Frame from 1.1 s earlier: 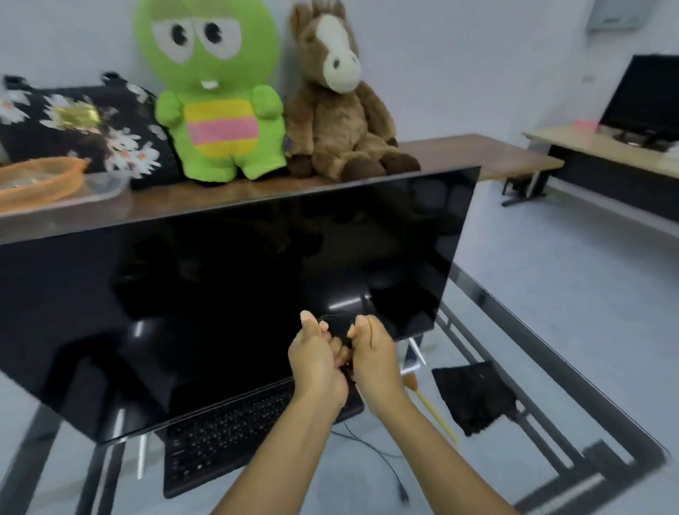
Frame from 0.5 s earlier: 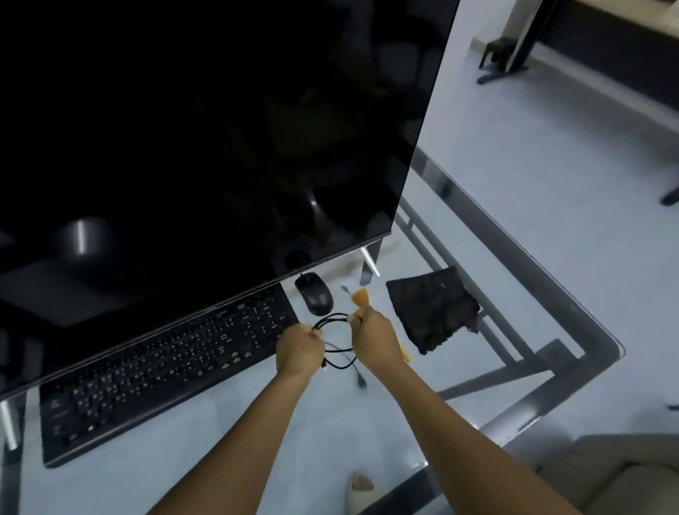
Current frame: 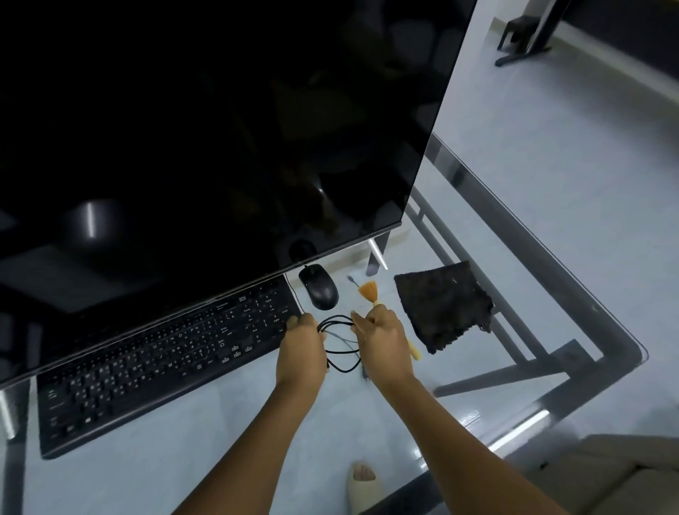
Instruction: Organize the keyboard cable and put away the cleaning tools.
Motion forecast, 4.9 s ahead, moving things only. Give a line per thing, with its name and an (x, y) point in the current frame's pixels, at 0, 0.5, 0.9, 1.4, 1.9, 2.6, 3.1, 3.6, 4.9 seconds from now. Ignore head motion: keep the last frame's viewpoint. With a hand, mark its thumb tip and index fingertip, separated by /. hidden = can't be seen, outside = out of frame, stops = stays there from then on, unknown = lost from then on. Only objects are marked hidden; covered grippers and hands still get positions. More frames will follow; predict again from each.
small yellow brush with orange bristles: (373, 299) (373, 299) (373, 299) (373, 299) (394, 320) (473, 223) outside outside outside
black cleaning cloth: (443, 304) (443, 304) (443, 304) (427, 303) (432, 307) (513, 220) outside outside outside
left hand: (318, 334)/(310, 329) (325, 332)/(313, 335) (318, 327)/(312, 333) (373, 304)/(367, 306) (395, 310)/(378, 302) (477, 210)/(475, 223) outside outside outside
right hand: (359, 332)/(359, 322) (355, 328)/(353, 316) (361, 331)/(352, 310) (444, 284)/(447, 270) (446, 294)/(473, 277) (522, 173)/(516, 173) outside outside outside

